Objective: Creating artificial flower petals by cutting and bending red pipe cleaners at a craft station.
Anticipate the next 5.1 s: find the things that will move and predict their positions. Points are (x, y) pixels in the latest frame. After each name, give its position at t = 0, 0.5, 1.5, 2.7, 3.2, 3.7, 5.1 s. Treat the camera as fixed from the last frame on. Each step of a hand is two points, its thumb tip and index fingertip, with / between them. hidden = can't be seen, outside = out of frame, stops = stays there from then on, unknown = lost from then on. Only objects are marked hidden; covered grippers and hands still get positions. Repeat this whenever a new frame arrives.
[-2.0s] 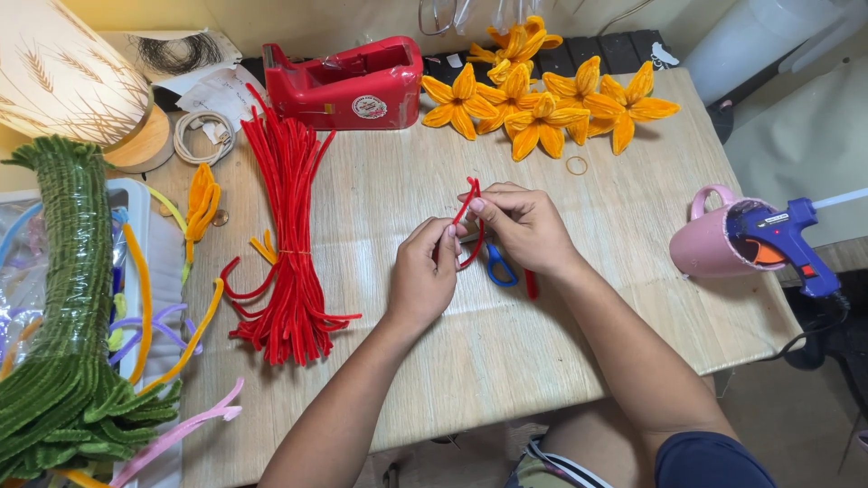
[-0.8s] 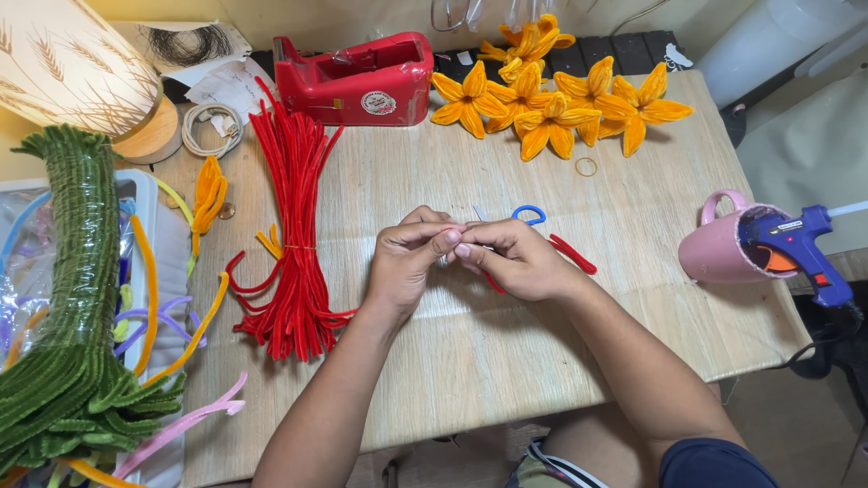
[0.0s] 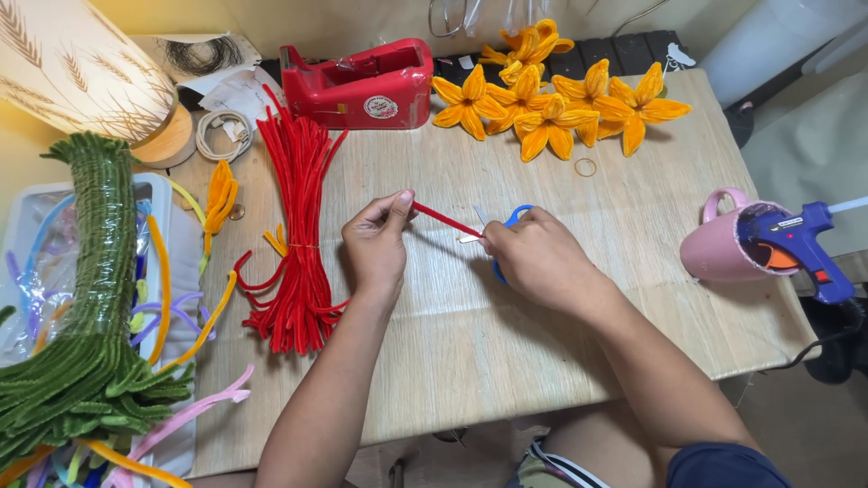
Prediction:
red pipe cleaner: (446, 221) (458, 243) (452, 249) (481, 263) (481, 265) (464, 243) (457, 229)
left hand: (410, 195)/(408, 189) (417, 197)/(419, 201) (439, 204)/(438, 202) (477, 242)/(476, 245) (479, 240)/(477, 253) (447, 220)/(453, 231) (442, 213)/(445, 221)
right hand: (493, 246)/(498, 251) (479, 293)/(480, 265) (466, 289)/(455, 292) (476, 248)/(477, 249) (477, 247)/(478, 248) (461, 263)/(464, 244) (470, 238)/(490, 274)

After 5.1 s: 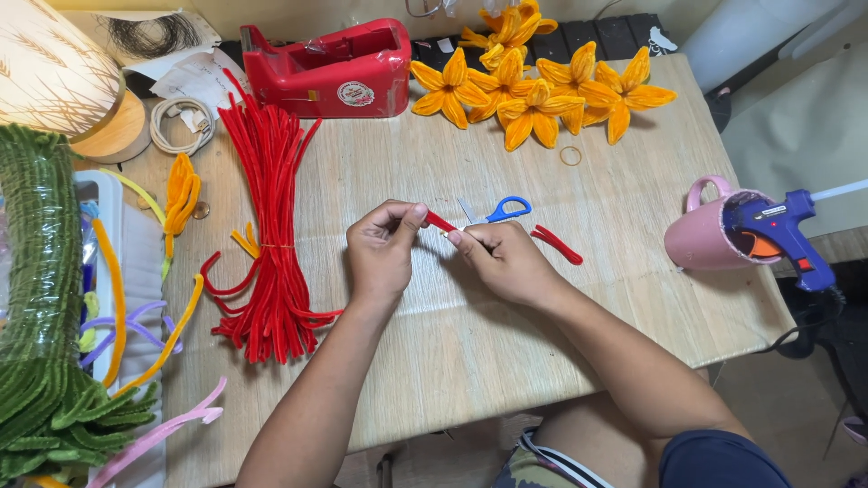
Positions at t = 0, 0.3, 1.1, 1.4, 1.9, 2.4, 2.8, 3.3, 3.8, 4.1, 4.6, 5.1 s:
red pipe cleaner: (441, 224) (445, 226) (466, 216) (472, 210) (512, 202) (505, 197) stops
short red pipe cleaner: hidden hidden hidden hidden hidden hidden hidden (289, 166) (411, 218) (416, 221) (428, 248) (421, 244)
left hand: (424, 207)/(428, 216) (427, 207)/(431, 216) (426, 211)/(428, 218) (429, 209)/(434, 214) (438, 219)/(440, 209) (322, 227)/(319, 214) (280, 227)/(257, 204) (296, 198)/(308, 198) (417, 220)/(416, 226) (421, 223)/(423, 228) (417, 221)/(420, 229) (417, 217)/(424, 224)
right hand: (454, 232)/(476, 270) (465, 229)/(470, 261) (461, 237)/(483, 265) (469, 230)/(491, 257) (505, 197)/(514, 238) (537, 156)/(540, 206) (537, 152)/(540, 206) (503, 199)/(502, 210) (438, 271)/(427, 260) (440, 267)/(429, 265) (454, 268)/(448, 260) (441, 283)/(432, 285)

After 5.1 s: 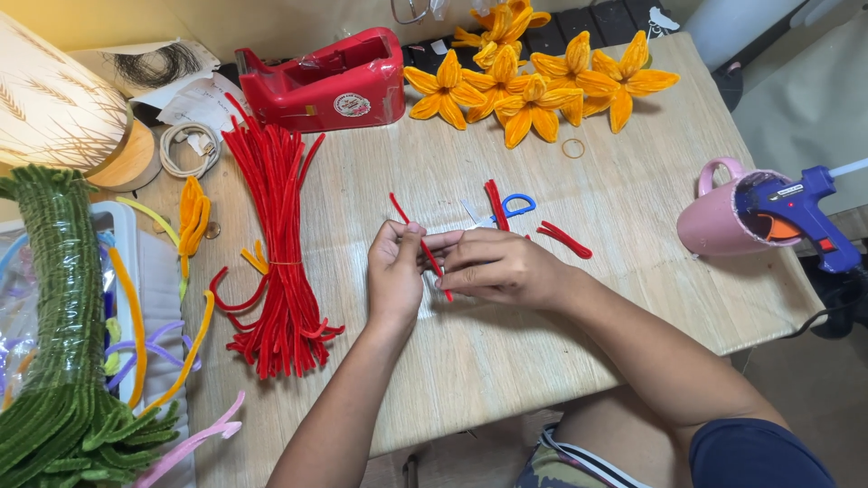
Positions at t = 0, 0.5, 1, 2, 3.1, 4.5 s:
short red pipe cleaner: (425, 248) (463, 238) (464, 239) (444, 244) (548, 221) (559, 234)
left hand: (420, 221)/(428, 227) (464, 241)/(467, 255) (466, 247)/(471, 263) (434, 228)/(436, 229) (441, 225)/(453, 227) (440, 234)/(450, 236)
right hand: (446, 285)/(437, 288) (463, 227)/(460, 222) (456, 231)/(452, 229) (454, 262)/(459, 265) (561, 222)/(563, 232) (566, 234)/(574, 236)

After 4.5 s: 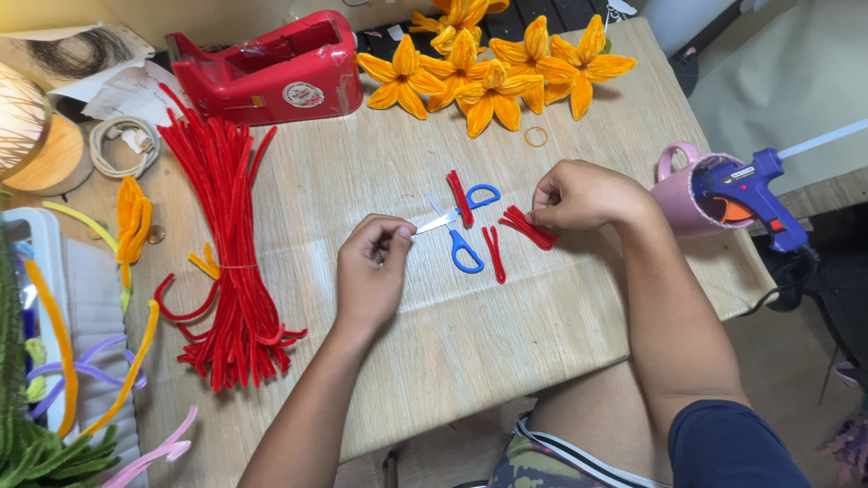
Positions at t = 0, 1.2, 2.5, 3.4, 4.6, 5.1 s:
bundle of red pipe cleaners: (235, 258) (337, 208) (284, 240) stops
red pipe cleaner: hidden (409, 196) (404, 195) (442, 260) (458, 251) (433, 269)
left hand: (404, 228)/(414, 231) (370, 230)/(374, 226) (409, 235)/(405, 197) (411, 242)/(438, 246) (442, 257)/(440, 225) (404, 229)/(407, 222)
right hand: (533, 224)/(541, 225) (452, 208)/(442, 170) (461, 209)/(454, 206) (476, 236)/(466, 208) (438, 222)/(427, 237) (418, 250)/(414, 278)

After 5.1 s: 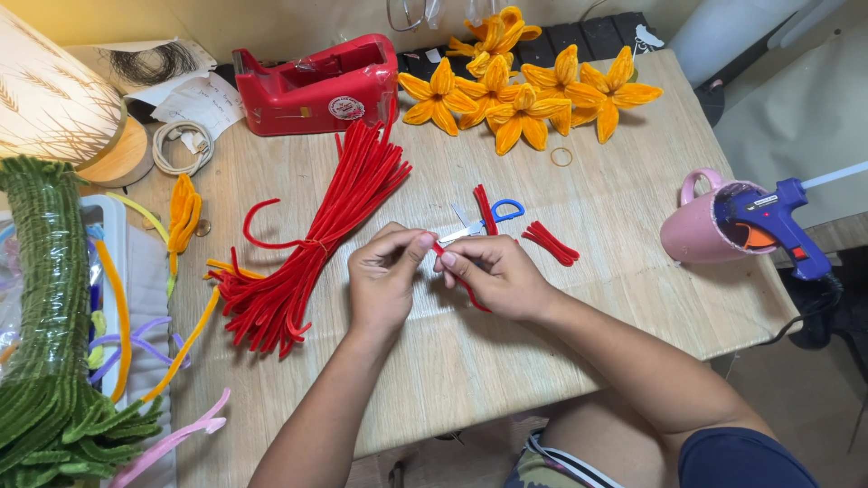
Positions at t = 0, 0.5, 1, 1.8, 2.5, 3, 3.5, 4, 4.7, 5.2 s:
red pipe cleaner: (457, 275) (416, 247) (396, 246) (413, 254) (411, 264) (413, 272) (447, 271) (458, 279) (457, 281) (449, 277)
left hand: (432, 235)/(434, 229) (382, 216)/(385, 213) (350, 209)/(348, 203) (370, 208)/(373, 207) (375, 210)/(379, 208) (391, 214)/(394, 213) (443, 239)/(446, 240) (457, 251)/(461, 259) (456, 254)/(460, 276) (458, 255)/(472, 265)
right hand: (443, 255)/(438, 282) (450, 265)/(458, 290) (435, 273)/(471, 305) (451, 299)/(441, 301) (442, 312)/(427, 308) (438, 319)/(440, 323) (448, 259)/(446, 257) (456, 253)/(456, 257) (457, 255)/(461, 265) (466, 257)/(491, 247)

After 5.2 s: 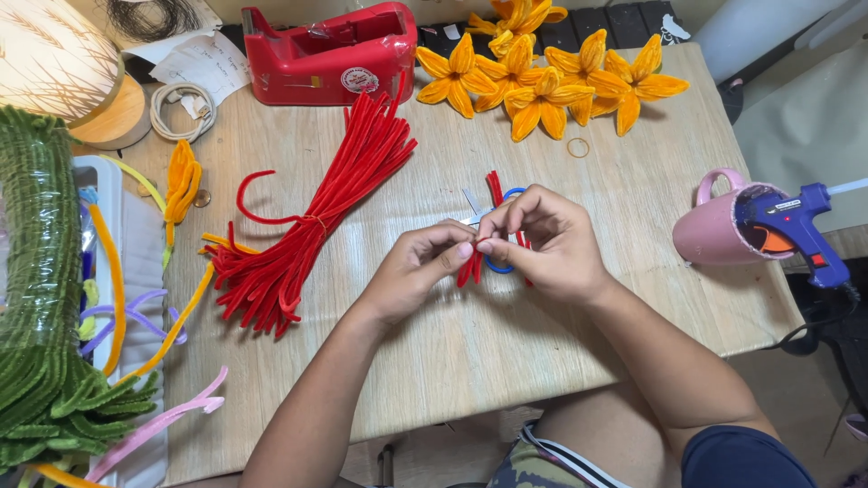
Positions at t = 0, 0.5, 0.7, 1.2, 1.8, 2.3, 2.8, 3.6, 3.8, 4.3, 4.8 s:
bundle of red pipe cleaners: (320, 214) (320, 214) (320, 214) (320, 214) (320, 214) (320, 214) (324, 224) (379, 209) (282, 208) (289, 223) (289, 223)
red pipe cleaner: (471, 266) (484, 244) (482, 239) (528, 204) (507, 194) (507, 194) (507, 194) (507, 194) (507, 194) (507, 194) hidden
red pipe cleaner: (251, 217) (251, 217) (251, 217) (251, 217) (253, 211) (260, 205) (329, 227) (490, 203) (570, 167) (446, 274) (481, 274)
left hand: (473, 243)/(486, 254) (477, 252)/(486, 283) (477, 244)/(490, 264) (395, 205)/(398, 200) (252, 191)/(241, 183) (196, 198)/(211, 193) (266, 254)/(297, 255) (388, 215)/(396, 178) (304, 199)/(283, 169) (430, 210)/(454, 215) (468, 235)/(482, 251)
right hand: (481, 245)/(509, 236) (490, 238)/(538, 233) (489, 236)/(542, 233) (538, 182)/(568, 170) (545, 158)/(551, 150) (545, 150)/(548, 152) (460, 249)/(454, 226) (518, 196)/(503, 201) (576, 162)/(555, 160) (455, 296)/(445, 291) (478, 215)/(465, 208)

